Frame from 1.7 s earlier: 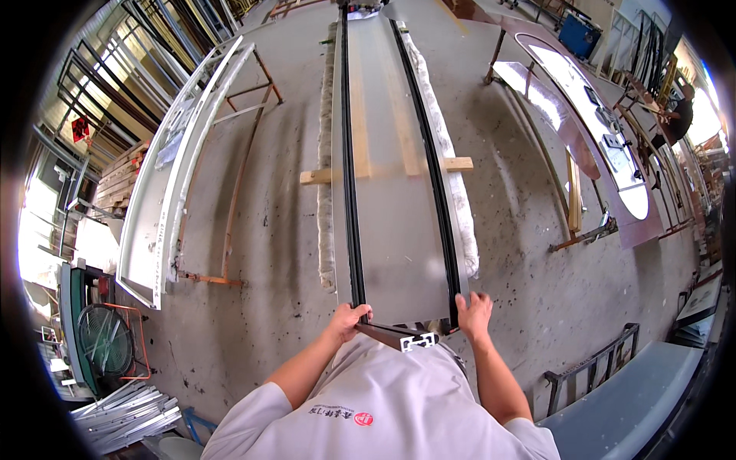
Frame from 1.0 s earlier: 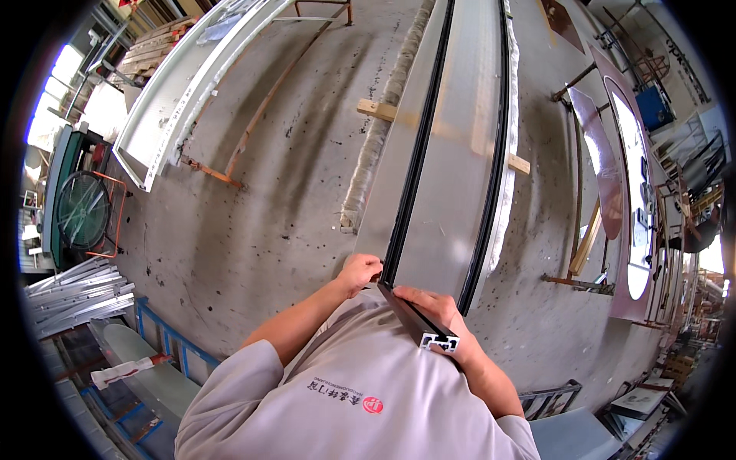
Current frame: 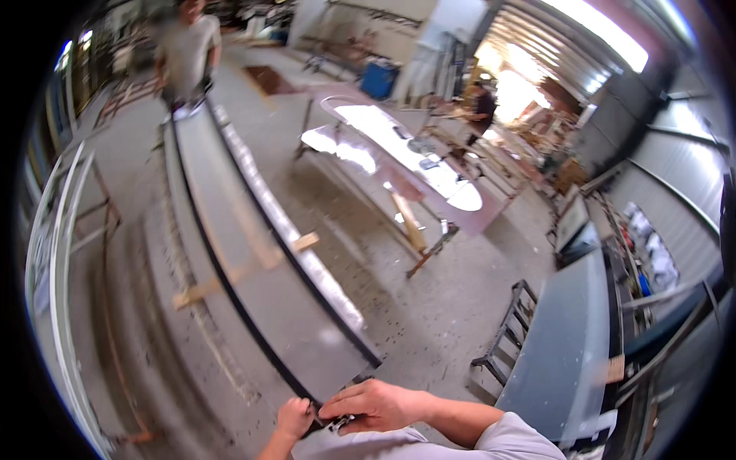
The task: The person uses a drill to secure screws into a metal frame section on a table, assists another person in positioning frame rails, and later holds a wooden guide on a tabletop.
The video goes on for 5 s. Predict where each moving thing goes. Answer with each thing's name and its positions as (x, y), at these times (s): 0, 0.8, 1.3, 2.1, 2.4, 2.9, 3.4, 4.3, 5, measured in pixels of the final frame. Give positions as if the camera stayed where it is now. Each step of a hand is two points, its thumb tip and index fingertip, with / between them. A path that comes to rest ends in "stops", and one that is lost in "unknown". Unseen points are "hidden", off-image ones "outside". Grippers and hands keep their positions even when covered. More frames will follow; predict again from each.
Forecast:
left hand: (312, 412)/(306, 410) (291, 404)/(285, 395) (287, 403)/(282, 397) (256, 427)/(254, 425) outside (217, 446)/(218, 445) (207, 402)/(208, 405) (149, 425)/(149, 429) (157, 391)/(156, 393)
right hand: (346, 432)/(325, 414) (400, 431)/(387, 424) (413, 423)/(402, 418) (350, 401)/(351, 392) (334, 409)/(341, 397) (307, 417)/(316, 408) (318, 409)/(333, 401) (306, 408)/(323, 408) (308, 404)/(321, 404)

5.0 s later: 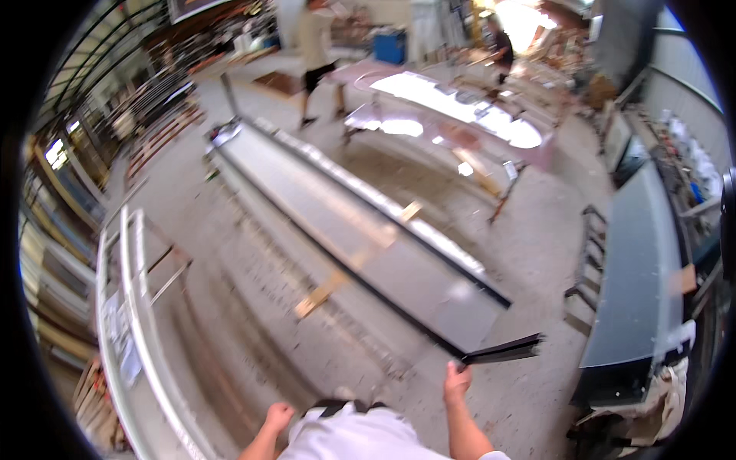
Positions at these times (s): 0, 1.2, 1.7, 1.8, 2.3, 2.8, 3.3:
black L-shaped metal frame rail: (343, 267) (421, 257) stops
left hand: (294, 407)/(292, 409) (224, 337)/(226, 340) (197, 304)/(199, 307) (183, 286)/(186, 288) (180, 239)/(183, 240) (171, 186)/(173, 187) (185, 157)/(186, 158)
right hand: (452, 364)/(463, 360) (307, 331)/(320, 324) (254, 281)/(261, 281) (245, 262)/(250, 263) (198, 197)/(201, 199) (194, 179)/(198, 182) (201, 158)/(204, 160)

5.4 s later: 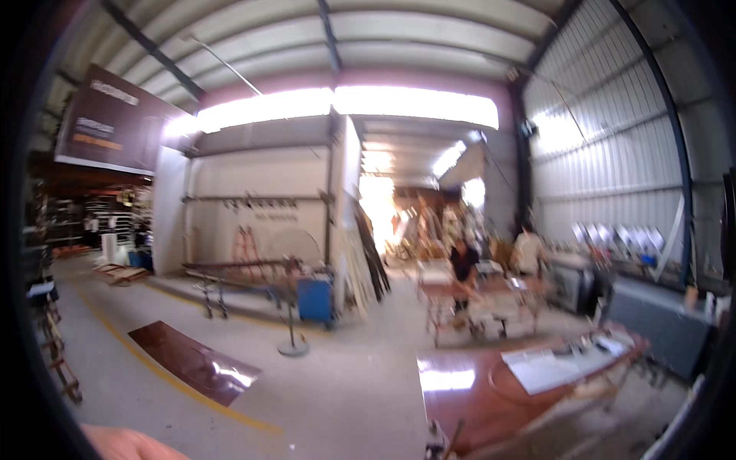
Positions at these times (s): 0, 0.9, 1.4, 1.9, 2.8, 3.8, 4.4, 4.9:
left hand: outside (519, 385)/(533, 371) outside unknown

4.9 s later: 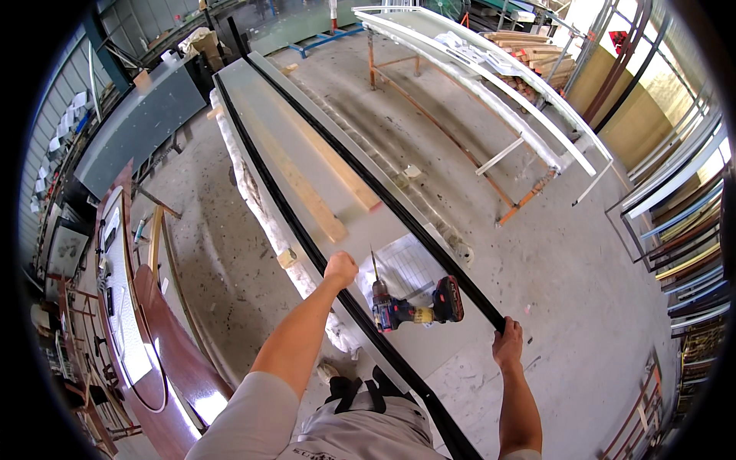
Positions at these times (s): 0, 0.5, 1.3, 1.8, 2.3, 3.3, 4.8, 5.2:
black L-shaped metal frame rail: (370, 181) (372, 182) (285, 133) (285, 133) hidden hidden hidden hidden
black L-shaped metal frame rail: (297, 224) (293, 222) (254, 187) (254, 187) hidden hidden hidden hidden
left hand: (354, 267)/(352, 268) (351, 279)/(345, 273) (337, 369)/(337, 368) (268, 424)/(272, 420) outside outside outside unknown
right hand: (499, 334)/(507, 319) (494, 336)/(503, 319) (424, 353)/(430, 339) (280, 364)/(282, 351) (270, 361)/(267, 354) outside outside outside

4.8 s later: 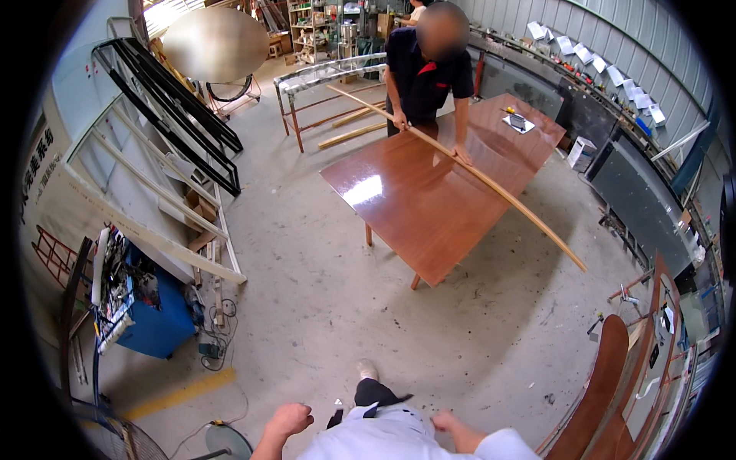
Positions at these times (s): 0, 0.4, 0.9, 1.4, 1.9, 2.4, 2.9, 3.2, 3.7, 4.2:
long wooden strip: (466, 164) (466, 164) (466, 164) (466, 164) (466, 164) (460, 180) (454, 194) (457, 195) (457, 195) (448, 185)
left hand: (311, 419)/(304, 418) (273, 338)/(271, 339) (256, 229)/(253, 230) (295, 260)/(293, 261) (335, 286)/(335, 285) (376, 342)/(380, 344) (425, 331)/(429, 331) (427, 311)/(432, 311) stops
right hand: (428, 420)/(433, 425) (339, 274)/(343, 272) (350, 275)/(356, 277) (453, 234)/(457, 237) (504, 225)/(507, 230) (510, 210)/(518, 215) (502, 213)/(503, 221) stops

